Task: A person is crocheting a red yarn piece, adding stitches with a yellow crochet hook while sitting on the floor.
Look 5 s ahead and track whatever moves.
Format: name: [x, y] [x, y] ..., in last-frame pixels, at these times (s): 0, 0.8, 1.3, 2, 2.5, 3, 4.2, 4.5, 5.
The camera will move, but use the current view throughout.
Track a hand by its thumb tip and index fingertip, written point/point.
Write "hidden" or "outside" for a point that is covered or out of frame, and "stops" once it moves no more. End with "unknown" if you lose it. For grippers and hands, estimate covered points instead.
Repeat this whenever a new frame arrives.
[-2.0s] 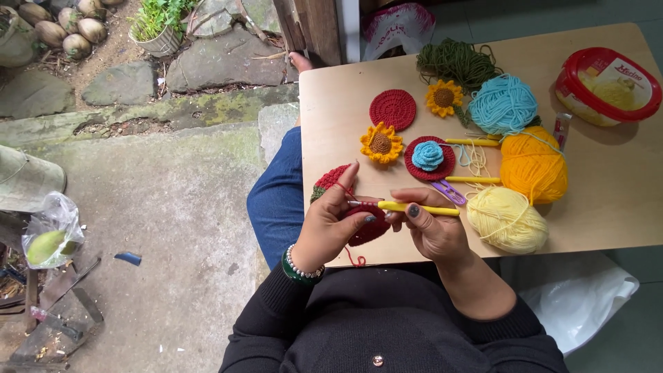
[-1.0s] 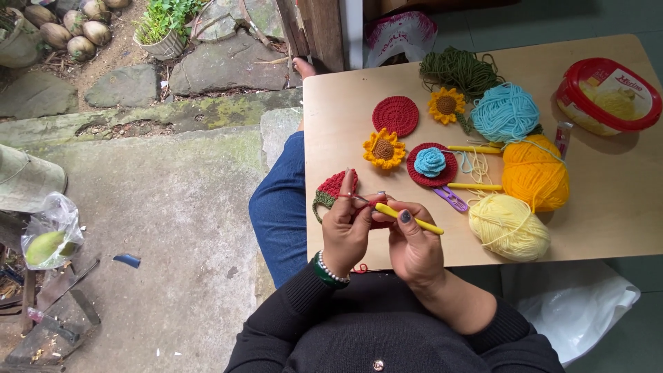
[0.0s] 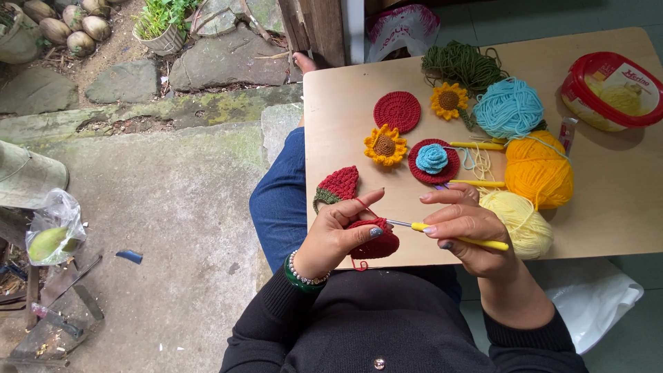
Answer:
yellow crochet hook: [448, 234] [422, 216] [425, 219] [425, 222] [460, 238] [469, 243] [427, 221] [435, 212] [429, 214]
red crochet piece in progress: [374, 238] [383, 229] [392, 239] [391, 228] [388, 245] [379, 249] [396, 236] stops
left hand: [380, 233]/[379, 190] [388, 223]/[358, 167] [395, 229]/[358, 163] [396, 223]/[371, 175] [396, 249]/[390, 189] [389, 248]/[395, 203] [395, 226]/[368, 168] [393, 227]/[371, 172] [392, 220]/[366, 166]
right hand: [438, 247]/[424, 239] [423, 207]/[407, 208] [429, 210]/[413, 213] [429, 223]/[414, 214] [451, 251]/[437, 243] [463, 255]/[446, 251] [431, 218]/[419, 216] [442, 209]/[429, 206] [429, 212]/[417, 206]

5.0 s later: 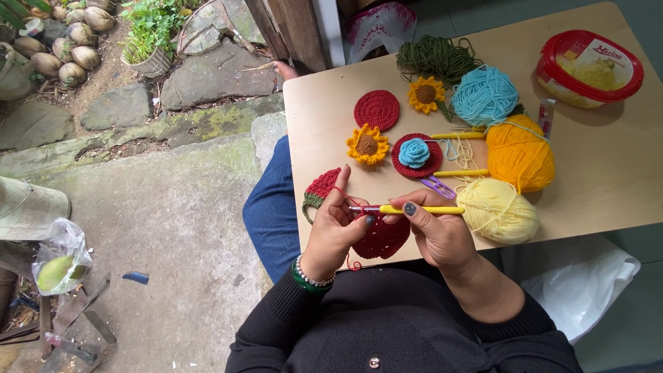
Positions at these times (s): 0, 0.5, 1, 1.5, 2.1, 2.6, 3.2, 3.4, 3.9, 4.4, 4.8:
yellow crochet hook: [408, 209] [407, 218] [407, 203] [439, 207] [390, 245] [421, 250] [410, 206] [408, 206] [404, 205] [399, 208] [400, 208]
red crochet piece in progress: [381, 234] [380, 234] [377, 228] [376, 243] [374, 237] [359, 215] [375, 231] [380, 233] [373, 231] stops
left hand: [373, 219]/[343, 168] [374, 224]/[339, 162] [378, 226]/[378, 203] [383, 240]/[384, 202] [378, 237]/[371, 188] [361, 217]/[366, 190] [372, 224]/[366, 176] [378, 225]/[351, 167] [382, 228]/[346, 167] [379, 225]/[338, 166] [379, 221]/[333, 164]
right hand: [408, 207]/[395, 203] [402, 216]/[391, 211] [423, 197]/[406, 196] [437, 207]/[422, 214] [377, 247]/[370, 244] [405, 257]/[396, 248] [412, 202]/[398, 199] [411, 197]/[397, 198] [408, 193]/[396, 199] stops

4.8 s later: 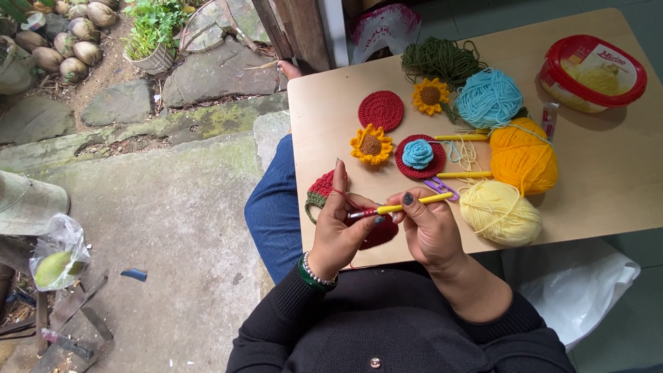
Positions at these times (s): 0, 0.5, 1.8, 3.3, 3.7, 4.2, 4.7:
yellow crochet hook: [402, 206] [402, 204] [402, 216] [435, 239] [414, 222] [420, 216] [422, 221]
red crochet piece in progress: [376, 228] [376, 225] [374, 229] [359, 243] [378, 236] [381, 232] [377, 224]
left hand: [381, 218]/[336, 161] [387, 223]/[336, 169] [372, 218]/[341, 170] [371, 249]/[370, 189] [381, 232]/[370, 176] [387, 230]/[356, 169] [389, 226]/[358, 171]
right hand: [408, 194]/[395, 199] [409, 196]/[397, 198] [406, 220]/[396, 214] [421, 251]/[415, 249] [415, 224]/[401, 220] [425, 213]/[408, 212] [420, 220]/[409, 216]

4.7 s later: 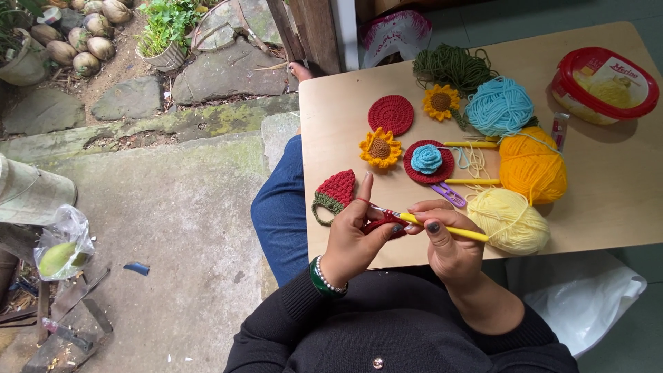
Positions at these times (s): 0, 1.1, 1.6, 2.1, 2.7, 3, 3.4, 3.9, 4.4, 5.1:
yellow crochet hook: [430, 225] [458, 248] [429, 225] [423, 222] [416, 221] [423, 209] [426, 205] [423, 199] [419, 199] [415, 213]
red crochet piece in progress: [385, 226] [375, 250] [385, 246] [389, 239] [385, 237] stops
left hand: [397, 228]/[368, 174] [387, 245]/[392, 199] [392, 238]/[386, 196] [395, 234]/[366, 170] [389, 222]/[335, 162] [391, 227]/[339, 163] [383, 224]/[355, 164] [376, 218]/[348, 165] [379, 217]/[341, 158] [385, 224]/[349, 154]
right hand: [428, 224]/[417, 220] [450, 258]/[437, 260] [425, 226]/[413, 223] [416, 224]/[404, 218] [416, 212]/[404, 212] [427, 202]/[416, 200] [429, 199]/[416, 199] [424, 193]/[410, 191] [416, 194]/[403, 191] [409, 213]/[399, 202]

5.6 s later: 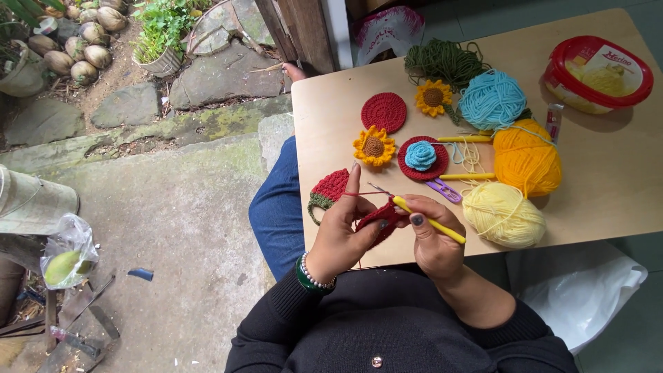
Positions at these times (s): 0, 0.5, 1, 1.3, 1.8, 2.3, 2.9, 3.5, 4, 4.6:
yellow crochet hook: [417, 212] [417, 211] [442, 216] [446, 219] [405, 252] [434, 255] [415, 222] [414, 212] [405, 210] [409, 224]
red crochet piece in progress: [378, 224] [376, 244] [378, 247] [377, 241] [371, 250] [367, 222] [385, 236] [373, 228] [371, 226] [370, 235]
left hand: [380, 225]/[355, 166] [385, 239]/[373, 175] [376, 241]/[374, 186] [369, 239]/[375, 228] [372, 243]/[377, 191] [362, 228]/[371, 183] [388, 230]/[384, 184] [390, 230]/[383, 188] [378, 216]/[363, 171] [377, 223]/[368, 183]
right hand: [415, 214]/[408, 202] [429, 216]/[413, 208] [441, 224]/[426, 221] [436, 225]/[424, 223] [394, 259]/[383, 253] [420, 260]/[411, 255] [418, 222]/[406, 216] [415, 202]/[404, 205] [404, 206]/[394, 203] [406, 234]/[397, 225]

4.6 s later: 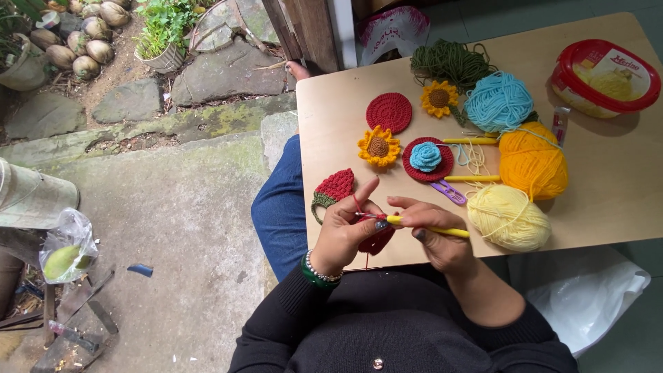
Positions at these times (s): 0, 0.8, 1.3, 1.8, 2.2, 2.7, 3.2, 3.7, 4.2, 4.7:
yellow crochet hook: [414, 224] [450, 240] [424, 208] [419, 209] [427, 224] [446, 238] [430, 225] [423, 207] [422, 209] [420, 214]
red crochet piece in progress: [375, 234] [369, 240] [383, 222] [378, 216] [382, 240] [371, 245] [383, 233] [387, 220] [385, 236] [382, 232]
left hand: [382, 222]/[374, 181] [384, 241]/[391, 196] [394, 223]/[377, 176] [394, 217]/[359, 171] [391, 234]/[375, 176] [383, 247]/[390, 191] [396, 234]/[387, 183] [402, 223]/[392, 188] [393, 233]/[372, 172] [395, 234]/[375, 167]
right hand: [412, 234]/[403, 224] [439, 251]/[431, 248] [427, 204]/[416, 198] [419, 207]/[409, 201] [415, 235]/[410, 225] [435, 247]/[426, 243] [437, 226]/[422, 225] [432, 204]/[419, 197] [430, 207]/[417, 200] [423, 213]/[412, 207]

